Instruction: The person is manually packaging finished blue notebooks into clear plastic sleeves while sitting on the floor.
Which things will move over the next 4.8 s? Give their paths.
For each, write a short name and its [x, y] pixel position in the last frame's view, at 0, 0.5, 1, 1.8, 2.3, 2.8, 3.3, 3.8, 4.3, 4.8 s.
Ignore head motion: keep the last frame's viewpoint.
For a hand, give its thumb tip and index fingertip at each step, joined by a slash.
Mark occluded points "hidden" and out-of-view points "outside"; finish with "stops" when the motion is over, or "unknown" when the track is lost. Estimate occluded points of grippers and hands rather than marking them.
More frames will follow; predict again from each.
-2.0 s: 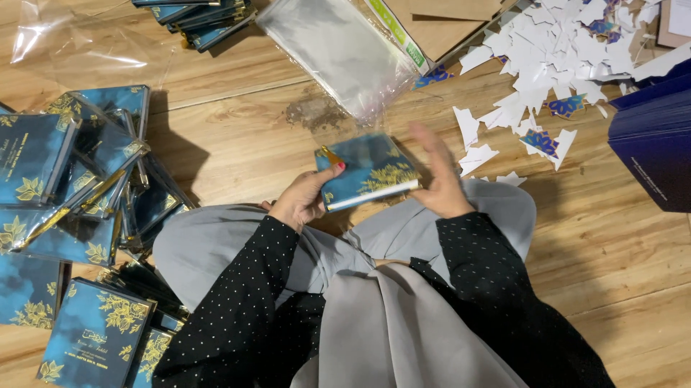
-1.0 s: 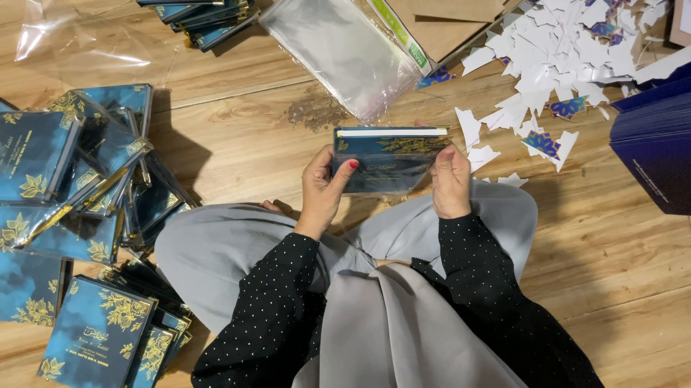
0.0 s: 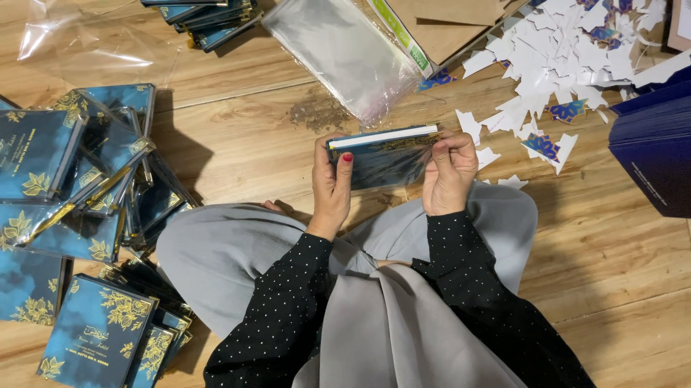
blue notebook with gold flowers: [384, 157] [371, 159] [369, 160] [389, 161] [390, 148] [385, 135] [360, 118] [333, 67] [321, 21] [326, 85]
clear plastic sleeve: [384, 168] [371, 169] [369, 169] [389, 169] [390, 151] [383, 130] [360, 114] [335, 52] [321, 19] [337, 107]
left hand: [346, 149]/[346, 138] [319, 140]/[324, 136] [315, 141]/[316, 126] [364, 166]/[361, 164] [370, 140]/[366, 138] [359, 139]/[351, 119] [327, 92]/[325, 88] [289, 31]/[288, 31] [273, 15]/[272, 13] [311, 151]/[302, 155]
right hand: [440, 140]/[445, 150] [424, 146]/[430, 153] [416, 142]/[421, 149] [431, 145]/[436, 150] [448, 121]/[453, 125] [449, 116]/[450, 87] [399, 90]/[404, 88] [382, 20]/[385, 24] [379, 13]/[374, 15] [391, 128]/[392, 126]

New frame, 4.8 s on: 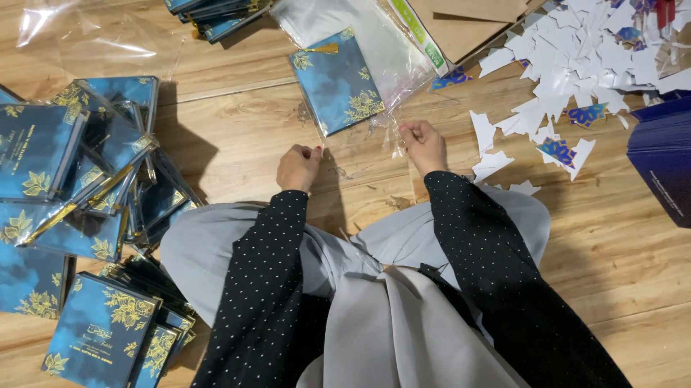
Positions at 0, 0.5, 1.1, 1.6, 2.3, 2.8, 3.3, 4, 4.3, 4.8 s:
blue notebook with gold flowers: [337, 83] [341, 93] [340, 95] [339, 96] [340, 98] [339, 99] [339, 99] [363, 127] [336, 125] [365, 149]
clear plastic sleeve: [348, 107] [347, 113] [349, 116] [348, 118] [349, 119] [345, 117] [349, 120] [363, 127] [343, 121] [362, 136]
left hand: [319, 151]/[310, 154] [326, 150]/[333, 167] [333, 179]/[330, 180] [336, 179]/[333, 182] [340, 181]/[338, 185] [331, 177]/[332, 181] [336, 180]/[332, 184] [332, 126]/[329, 134] [321, 117]/[322, 129] [275, 121]/[278, 102]
right hand: [403, 131]/[403, 128] [389, 142]/[388, 146] [334, 190]/[333, 188] [334, 190]/[339, 188] [334, 193]/[339, 191] [405, 176]/[404, 177] [438, 145]/[431, 141] [387, 121]/[399, 93] [364, 145]/[378, 91] [388, 134]/[397, 119]

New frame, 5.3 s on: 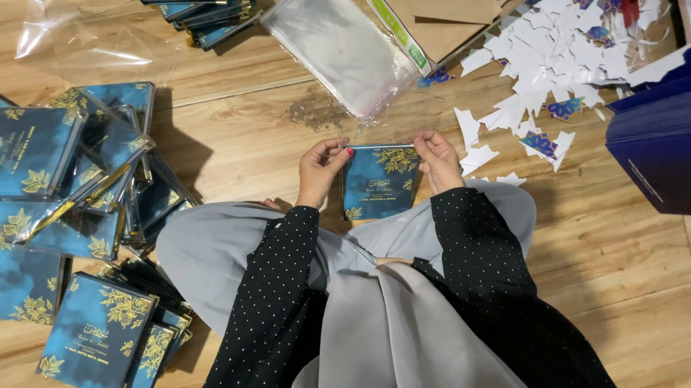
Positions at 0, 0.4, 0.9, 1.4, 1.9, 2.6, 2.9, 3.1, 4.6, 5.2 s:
blue notebook with gold flowers: [380, 181] [381, 184] [387, 192] [388, 199] [391, 207] [390, 205] [390, 207] [391, 205] [24, 149] [15, 141]
clear plastic sleeve: [380, 167] [381, 169] [384, 177] [384, 182] [389, 197] [390, 205] [390, 207] [391, 205] [24, 149] [15, 141]
stack of clear plastic sleeves: [339, 54] [339, 54] [339, 54] [339, 54] [339, 54] [339, 54] [339, 54] [339, 54] [337, 30] [339, 34]
left hand: [353, 149]/[347, 138] [345, 143]/[344, 144] [348, 156]/[343, 161] [343, 163]/[341, 167] [341, 184]/[333, 172] [339, 211]/[349, 209] [352, 234]/[350, 180] [364, 227]/[362, 210] [18, 140]/[35, 152] [30, 133]/outside
right hand: [417, 137]/[417, 135] [426, 134]/[425, 139] [430, 145]/[429, 151] [428, 154]/[429, 156] [426, 173]/[429, 160] [426, 186]/[415, 179] [427, 189]/[415, 182] [429, 191]/[417, 188] [378, 107]/[376, 90] [399, 92]/[402, 96]

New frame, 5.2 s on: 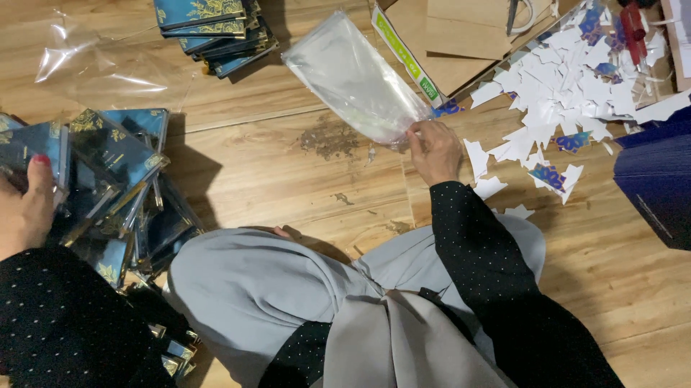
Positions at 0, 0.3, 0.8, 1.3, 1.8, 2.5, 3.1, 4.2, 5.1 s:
blue notebook with gold flowers: [30, 172] [33, 217] stops
clear plastic sleeve: [30, 172] [33, 217] stops
stack of clear plastic sleeves: [354, 80] [356, 95] [363, 102] [361, 100] [353, 84] [353, 87] [353, 87] [355, 84] [351, 76]
clear plastic sleeve: hidden hidden hidden [365, 108] [492, 120] [365, 163] [363, 161] [375, 126] [325, 150]
left hand: [46, 167]/[0, 144] [285, 143]/[272, 112] [362, 148]/[353, 124] [361, 144]/[348, 114] [356, 122]/[336, 93] [343, 162]/[345, 152] [330, 169]/[336, 158] [349, 152]/[351, 143] [304, 120]/[299, 111]
right hand: [410, 131]/[412, 134] [400, 166]/[399, 162] [397, 169]/[380, 161] [396, 160]/[396, 161] [570, 107]/[559, 110] [380, 200]/[386, 178] [425, 171]/[412, 170] [411, 141]/[415, 140] [385, 96]/[387, 94]

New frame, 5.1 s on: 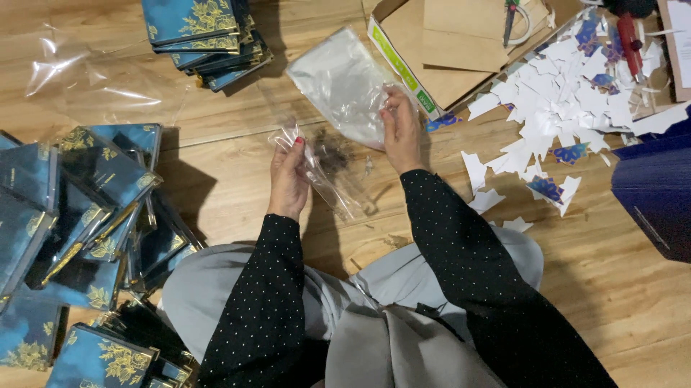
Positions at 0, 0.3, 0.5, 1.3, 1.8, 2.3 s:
clear plastic sleeve: [322, 167] [294, 124] [301, 143] [340, 185] [303, 168] [299, 170]
left hand: [301, 138]/[295, 127] [289, 144]/[287, 130] [314, 153]/[312, 141] [167, 113]/[158, 98] [168, 20]/[150, 27] [153, 30]/[155, 32]
right hand: [383, 112]/[385, 109] [406, 160]/[414, 146] [388, 177]/[374, 175] [340, 223]/[328, 219] [356, 206]/[349, 207] [367, 217]/[351, 204]

